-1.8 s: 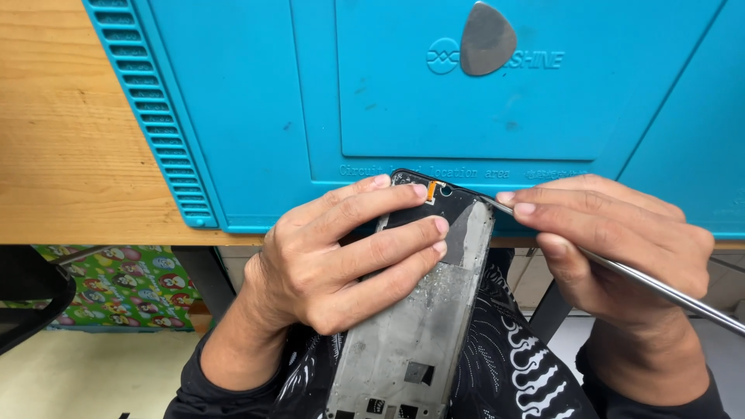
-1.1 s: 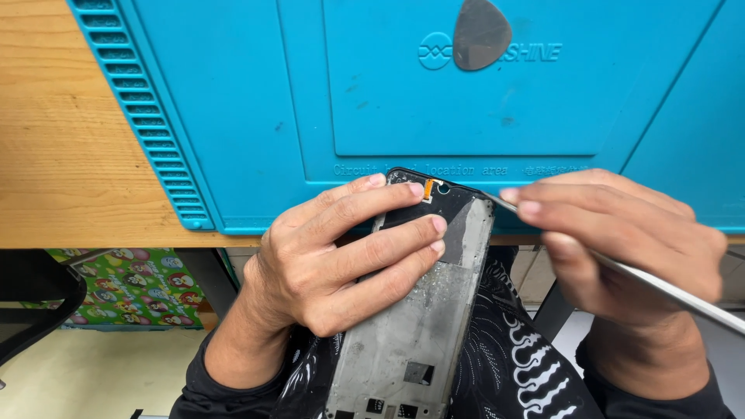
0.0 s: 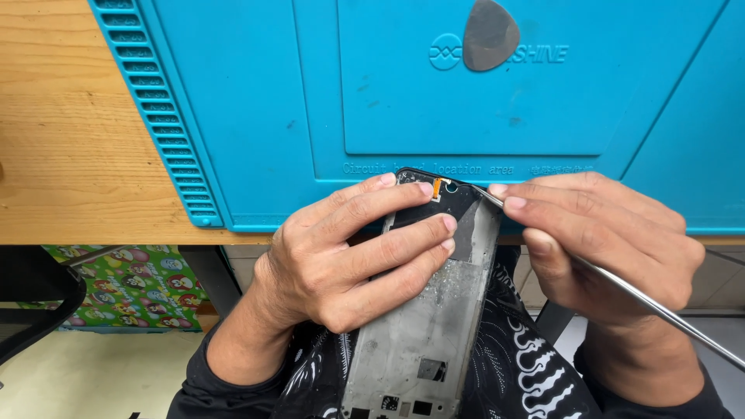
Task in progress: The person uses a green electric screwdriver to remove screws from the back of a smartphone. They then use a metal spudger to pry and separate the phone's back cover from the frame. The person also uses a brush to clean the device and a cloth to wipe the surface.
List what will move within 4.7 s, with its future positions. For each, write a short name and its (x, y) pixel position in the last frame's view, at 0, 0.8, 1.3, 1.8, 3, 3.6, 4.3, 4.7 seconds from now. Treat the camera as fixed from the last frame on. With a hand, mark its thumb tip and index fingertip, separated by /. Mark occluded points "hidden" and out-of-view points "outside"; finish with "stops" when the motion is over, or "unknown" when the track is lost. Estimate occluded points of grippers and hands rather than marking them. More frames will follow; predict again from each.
gray and black smartphone frame: (421, 300) (418, 298) (416, 295) (410, 304) (433, 285) stops
long metal tweezers: (611, 276) (608, 229) (616, 231) (647, 233) (629, 283) (619, 270) (611, 264) (611, 263)
left hand: (432, 248)/(440, 248) (429, 245)/(439, 249) (426, 246)/(436, 249) (416, 253)/(430, 251) (436, 257)/(443, 258) stops
right hand: (531, 230)/(511, 211) (547, 193)/(522, 189) (544, 199)/(524, 200) (656, 252)/(610, 215) (537, 232)/(541, 217) (528, 213)/(529, 215) (507, 213)/(517, 205) (509, 211)/(517, 204)

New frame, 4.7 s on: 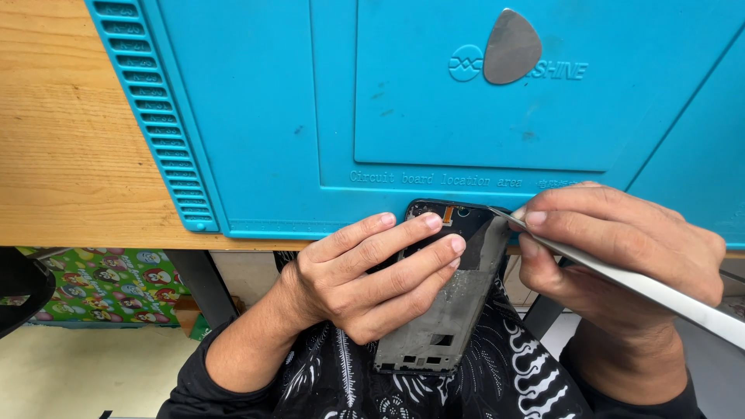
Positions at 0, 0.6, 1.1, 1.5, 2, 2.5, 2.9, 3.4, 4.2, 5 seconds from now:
gray and black smartphone frame: (439, 290) (439, 290) (439, 290) (436, 292) (436, 293) (436, 291) (440, 296) (439, 301) (444, 319) (437, 375)
long metal tweezers: (623, 278) (623, 280) (615, 291) (627, 257) (623, 268) (621, 265) (619, 269) (623, 248) (673, 261) (641, 147)
left hand: (442, 269)/(453, 267) (443, 269)/(454, 267) (440, 273)/(453, 268) (439, 271)/(450, 269) (435, 275)/(452, 269) (437, 270)/(450, 269) (441, 275)/(454, 270) (444, 274)/(453, 271) (450, 271)/(456, 276) (429, 345)/(451, 318)
right hand: (520, 222)/(528, 215) (518, 222)/(530, 218) (508, 225)/(516, 226) (544, 232)/(579, 223) (513, 226)/(533, 215) (505, 210)/(534, 213) (498, 215)/(533, 216) (509, 214)/(546, 208) (565, 211)/(594, 215) (739, 73)/outside

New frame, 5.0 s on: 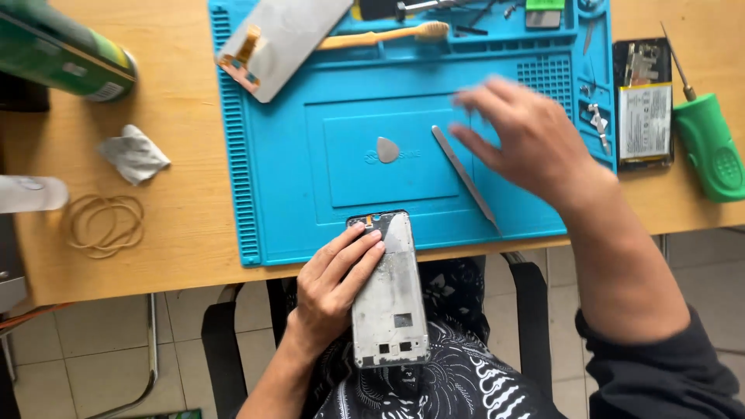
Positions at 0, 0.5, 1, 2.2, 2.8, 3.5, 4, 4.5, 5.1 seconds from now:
gray and black smartphone frame: (385, 287) (388, 291) (381, 276) (289, 301) (138, 346) (135, 364) (104, 376) (331, 298) (370, 252)
yellow-orange toothbrush: (372, 38) (485, 23) (498, 203) (449, 319) (353, 345) (377, 280) (402, 231) (432, 133) (428, 116)
left hand: (376, 267)/(383, 246) (374, 261)/(386, 249) (370, 246)/(383, 243) (289, 270)/(300, 250) (131, 323)/(130, 294) (120, 350)/(120, 315) (99, 344)/(93, 317) (313, 273)/(316, 263) (363, 236)/(370, 236)
right hand: (453, 131)/(459, 106) (548, 32)/(566, 7) (497, 216)/(468, 198) (498, 317)/(486, 302) (386, 373)/(358, 337) (435, 289)/(406, 264) (401, 323)/(383, 293) (452, 150)/(443, 139) (478, 191)/(490, 180)

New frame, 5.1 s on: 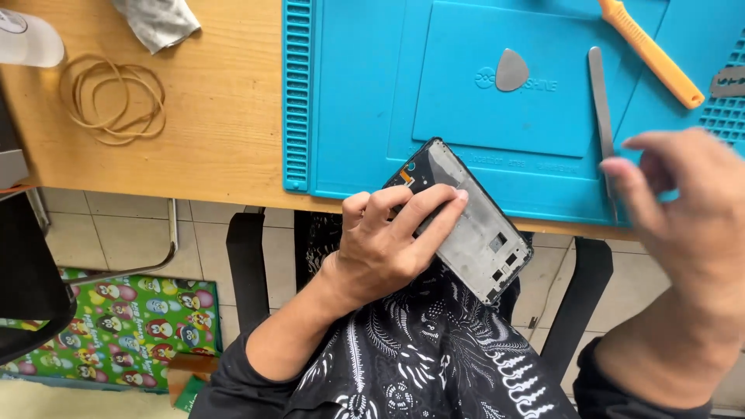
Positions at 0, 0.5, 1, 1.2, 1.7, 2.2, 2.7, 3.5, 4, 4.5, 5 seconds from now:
gray and black smartphone frame: (459, 221) (477, 223) (478, 272) (466, 265) (414, 256) (410, 254) (410, 256) (424, 225) (421, 217) stops
green electric screwdriver: hidden hidden outside outside (625, 248) (586, 262) (574, 268) (574, 273) (566, 277) (570, 266) (560, 257)
left hand: (454, 198)/(463, 200) (460, 198)/(471, 198) (461, 248)/(479, 242) (450, 249)/(445, 253) (413, 237)/(404, 250) (409, 236)/(398, 252) (409, 235)/(396, 253) (446, 217)/(440, 229) (440, 209)/(436, 229) (449, 214)/(444, 227) (447, 214)/(445, 224)
right hand: (606, 159)/(628, 149) (661, 180)/(679, 167) outside outside (587, 265)/(616, 207) (554, 283)/(593, 242) (544, 289)/(575, 246) (542, 299)/(566, 251) (538, 295)/(564, 253) (540, 283)/(572, 244) (529, 274)/(570, 239)

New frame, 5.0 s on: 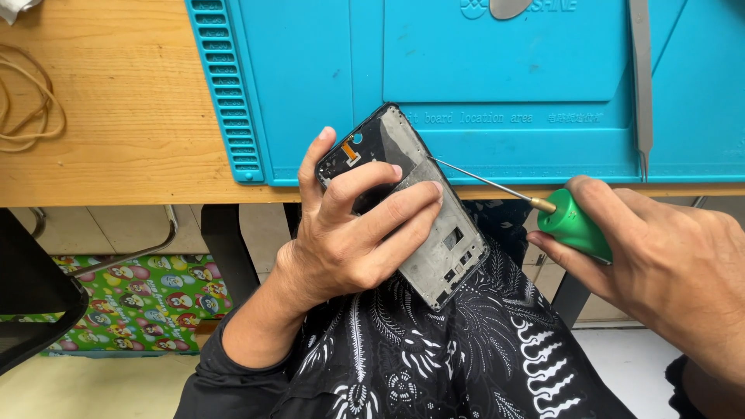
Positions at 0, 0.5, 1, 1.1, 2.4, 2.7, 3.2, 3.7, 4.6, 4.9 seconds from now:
gray and black smartphone frame: (404, 206) (400, 205) (395, 204) (393, 204) (370, 210) (371, 210) (372, 209) (365, 208) (367, 207) (369, 203)
green electric screwdriver: (573, 222) (572, 212) (572, 208) (581, 206) (576, 211) (573, 208) (581, 213) (583, 214) (574, 249) (569, 266)
left hand: (430, 200)/(431, 208) (421, 200)/(425, 208) (416, 199)/(422, 205) (415, 204)/(420, 204) (402, 202)/(389, 214) (402, 204)/(391, 214) (404, 204)/(393, 214) (392, 196)/(383, 217) (387, 195)/(384, 214) (395, 192)/(387, 213)
right hand: (535, 246)/(585, 202) (528, 234)/(583, 196) (529, 227)/(580, 188) (536, 230)/(579, 178) (529, 227)/(558, 186) (526, 226)/(558, 184) (534, 237)/(567, 183) (537, 238)/(565, 183) (534, 265)/(558, 226) (530, 278)/(552, 239)

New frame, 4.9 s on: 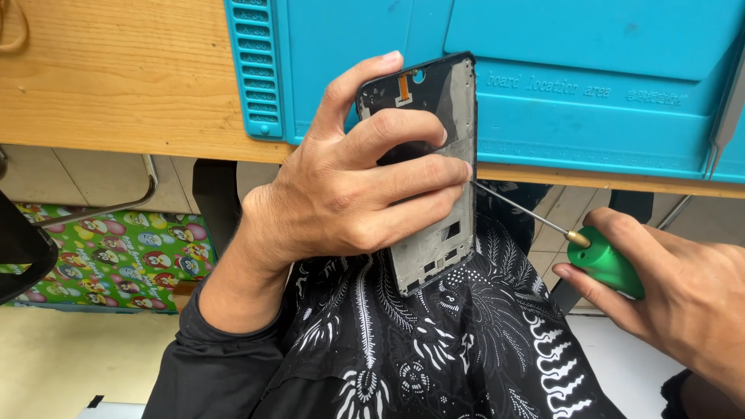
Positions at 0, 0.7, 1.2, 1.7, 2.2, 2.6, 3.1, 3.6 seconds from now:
gray and black smartphone frame: (424, 175) (423, 174) (422, 172) (422, 172) (423, 172) (420, 172) (424, 185) (429, 189)
green electric screwdriver: (604, 261) (596, 282) (597, 270) (600, 256) (598, 269) (591, 279) (587, 291) (582, 277)
left hand: (462, 163)/(442, 188) (458, 165)/(438, 189) (469, 168)/(444, 189) (469, 169)/(444, 189) (464, 166)/(444, 187) (464, 168)/(444, 189) (474, 177)/(460, 192) (479, 183)/(473, 197)
right hand: (562, 270)/(592, 230) (557, 296)/(589, 253) (557, 279)/(588, 239) (558, 263)/(593, 228) (554, 278)/(585, 238) (550, 287)/(584, 249) (549, 295)/(587, 259) (545, 287)/(585, 249)

